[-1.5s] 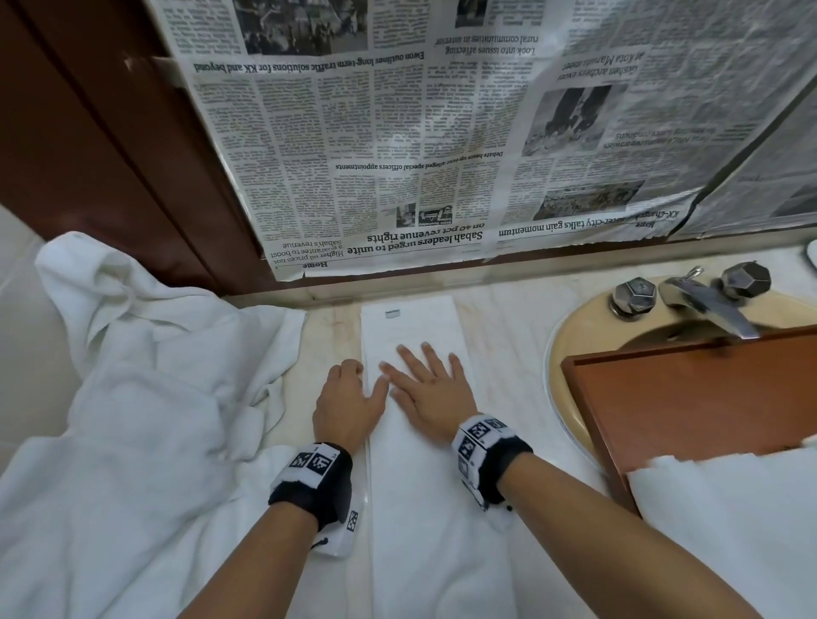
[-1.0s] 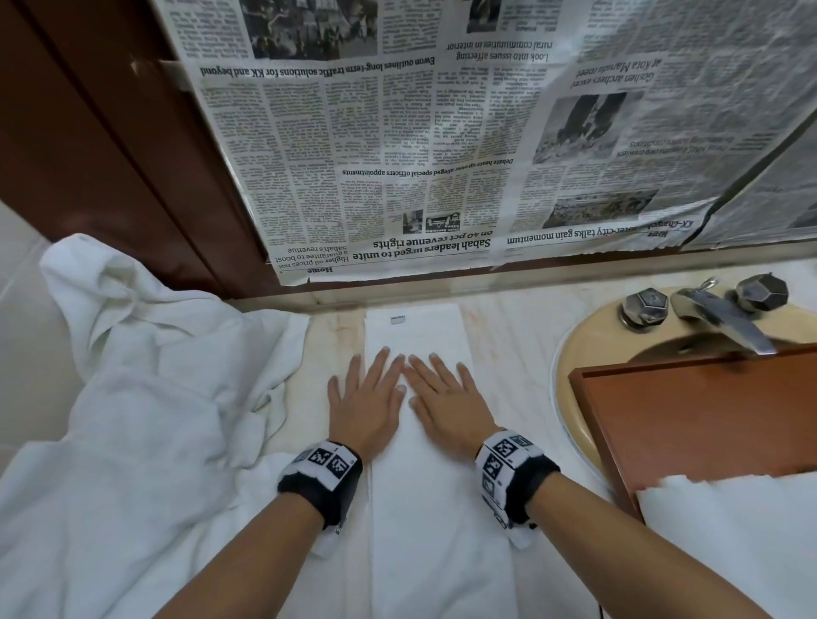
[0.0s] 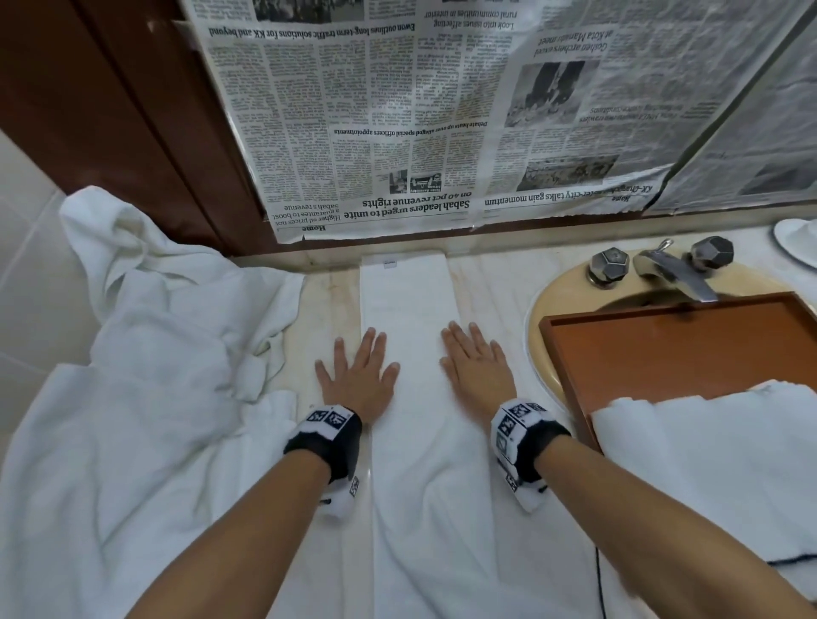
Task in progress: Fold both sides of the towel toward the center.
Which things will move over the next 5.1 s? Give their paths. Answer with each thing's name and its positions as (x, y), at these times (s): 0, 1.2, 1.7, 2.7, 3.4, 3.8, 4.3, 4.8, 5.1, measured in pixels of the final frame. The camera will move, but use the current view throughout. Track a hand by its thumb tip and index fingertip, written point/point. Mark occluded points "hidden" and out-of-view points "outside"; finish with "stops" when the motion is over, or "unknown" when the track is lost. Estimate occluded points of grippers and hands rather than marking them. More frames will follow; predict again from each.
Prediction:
white towel with small label: (424, 434) (442, 431) (455, 459) (448, 493) (444, 480) (444, 477) (453, 474) (443, 466) (443, 452)
left hand: (394, 365)/(383, 336) (414, 372)/(399, 341) (418, 476)/(425, 466) (388, 526)/(403, 525) (411, 552)/(406, 512) (412, 551)/(408, 502) (413, 552)/(410, 505) (418, 580)/(409, 525) (435, 496)/(430, 452)
right hand: (445, 358)/(446, 330) (484, 368)/(489, 335) (509, 516)/(514, 497) outside (529, 597)/(530, 606) (537, 566)/(540, 577) (545, 552)/(541, 568) (500, 541)/(487, 516) (450, 513)/(437, 466)

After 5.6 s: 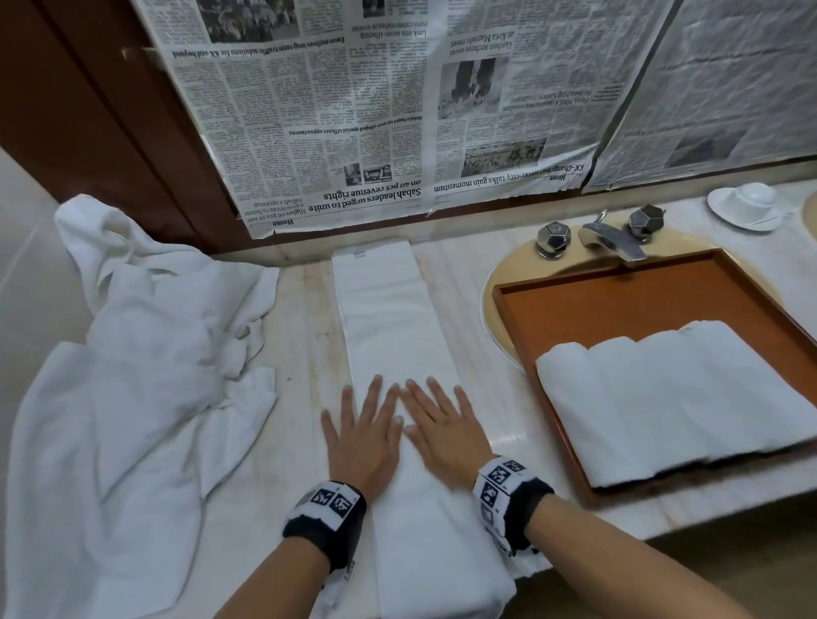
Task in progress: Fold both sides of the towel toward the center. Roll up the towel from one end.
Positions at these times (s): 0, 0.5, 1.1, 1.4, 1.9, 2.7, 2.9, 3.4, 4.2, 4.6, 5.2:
white towel with small label: (405, 389) (401, 386) (404, 396) (409, 414) (411, 417) (411, 423) (408, 424) (409, 423) (404, 406) (403, 386) (410, 404)
left hand: (394, 417)/(390, 382) (392, 395)/(387, 365) (396, 424)/(390, 388) (387, 384)/(378, 355) (401, 397)/(390, 364) (372, 458)/(359, 418) (398, 478)/(385, 433) (413, 490)/(403, 444) (402, 499)/(392, 461) (388, 443)/(375, 404) (389, 514)/(383, 466)
right hand: (409, 422)/(404, 388) (407, 400)/(401, 370) (414, 421)/(407, 391) (429, 370)/(428, 343) (433, 399)/(430, 366) (477, 440)/(476, 407) (449, 484)/(451, 434) (436, 498)/(433, 454) (420, 488)/(428, 457) (430, 431)/(436, 394) (476, 499)/(475, 456)

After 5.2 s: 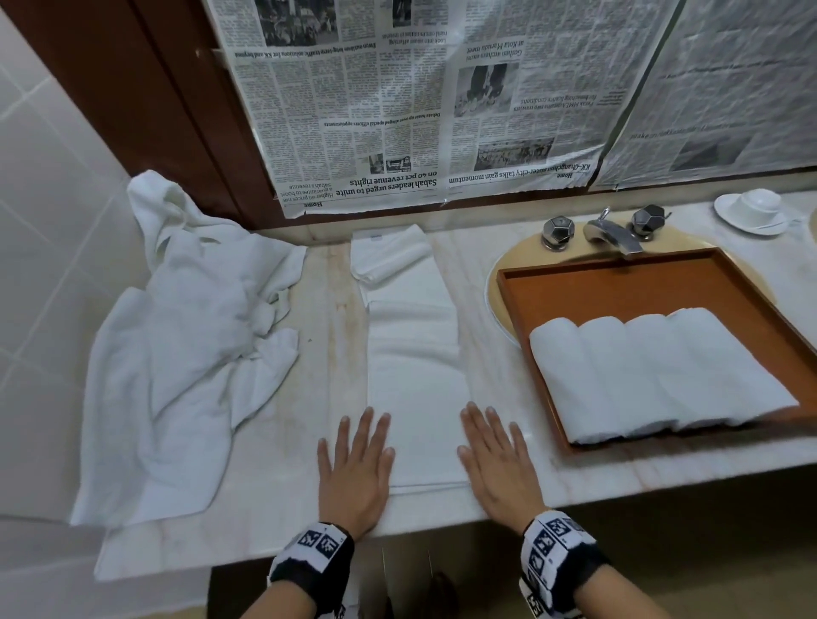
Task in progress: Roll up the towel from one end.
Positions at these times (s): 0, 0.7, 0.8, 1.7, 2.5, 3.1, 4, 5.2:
white towel with small label: (414, 364) (412, 372) (411, 373) (417, 372) (419, 379) (416, 383) (415, 375) (411, 367)
left hand: (389, 452)/(387, 415) (385, 526)/(390, 507) (390, 528)/(389, 508) (407, 512)/(406, 498) (406, 476)/(400, 479) (412, 505)/(411, 484) (389, 472)/(391, 466) (389, 459)/(395, 441)
right hand: (467, 448)/(469, 415) (463, 505)/(462, 498) (461, 495)/(459, 490) (473, 532)/(472, 507) (475, 481)/(468, 476) (463, 486)/(461, 475) (459, 469)/(467, 466) (467, 491)/(462, 467)

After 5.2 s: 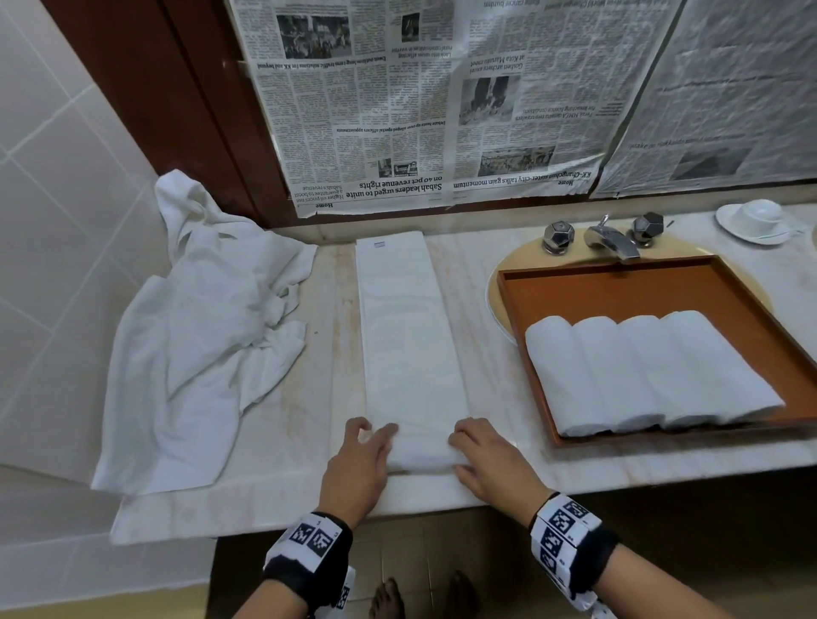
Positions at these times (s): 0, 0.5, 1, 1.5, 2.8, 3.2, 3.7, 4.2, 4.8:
white towel with small label: (410, 357) (407, 355) (404, 361) (402, 362) (397, 370) (407, 385) (408, 387) (413, 392) (414, 399)
left hand: (386, 443)/(392, 427) (409, 464)/(384, 427) (393, 441)/(385, 440) (377, 425)/(370, 413) (402, 452)/(396, 420) (410, 462)/(395, 436) (413, 465)/(398, 421) (408, 470)/(382, 428) (407, 464)/(388, 430)
right hand: (459, 475)/(455, 453) (450, 431)/(445, 418) (451, 419)/(447, 422) (447, 455)/(446, 422) (441, 431)/(431, 412) (447, 433)/(446, 419) (424, 444)/(429, 428) (428, 435)/(430, 427) (431, 429)/(437, 441)

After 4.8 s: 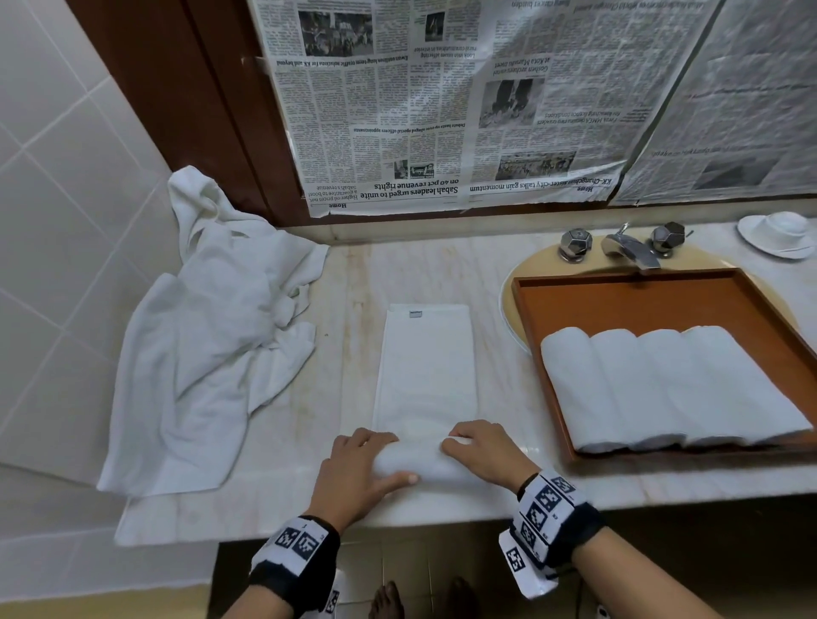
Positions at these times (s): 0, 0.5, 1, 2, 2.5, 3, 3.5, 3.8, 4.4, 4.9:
white towel with small label: (426, 408) (422, 406) (421, 413) (426, 427) (422, 432) (418, 440) (424, 447) (423, 446) stops
left hand: (419, 477)/(398, 439) (420, 448)/(395, 427) (428, 476)/(402, 430) (425, 477)/(406, 421) (424, 474)/(404, 418) (416, 477)/(405, 426) (426, 476)/(411, 429) (429, 469)/(408, 428) (429, 467)/(409, 413) (415, 468)/(400, 408)
right hand: (443, 440)/(449, 452) (440, 461)/(437, 422) (443, 489)/(449, 448) (439, 459)/(448, 438) (435, 463)/(435, 419) (431, 475)/(434, 423) (433, 478)/(441, 433) (439, 475)/(438, 428) (446, 482)/(439, 421) (432, 461)/(435, 415)

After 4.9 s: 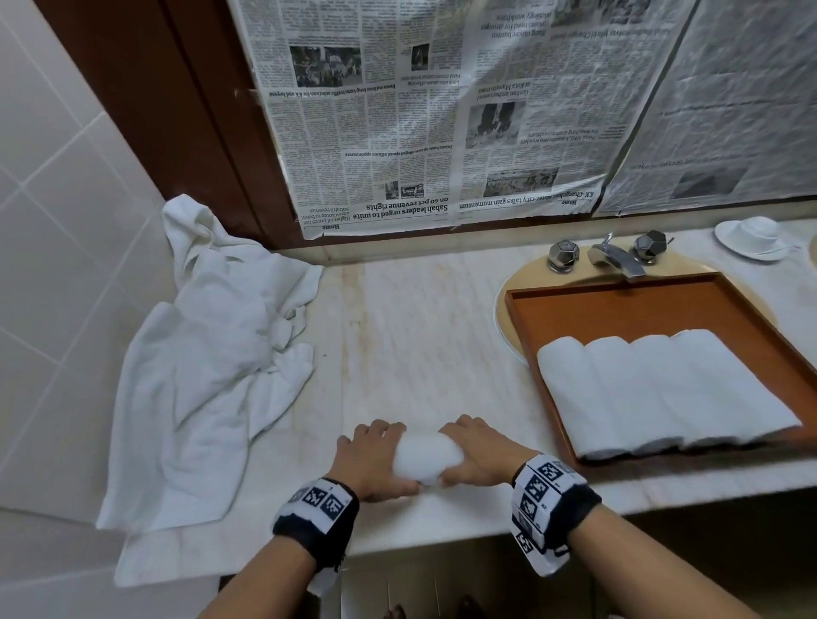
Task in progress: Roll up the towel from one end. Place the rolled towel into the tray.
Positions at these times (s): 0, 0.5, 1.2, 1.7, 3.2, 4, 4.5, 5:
white towel with small label: (426, 457) (437, 489) (455, 511) (468, 502) (816, 354) (786, 372) stops
left hand: (421, 486)/(403, 425) (424, 525)/(419, 470) (443, 539)/(440, 479) (443, 529)/(447, 480) (805, 323)/(810, 319) (763, 348)/(767, 333) (761, 357)/(761, 335) (762, 355)/(761, 331)
right hand: (438, 477)/(438, 431) (447, 528)/(462, 496) (462, 550)/(483, 496) (490, 524)/(505, 479) outside (813, 400)/outside (801, 409)/outside (805, 399)/outside

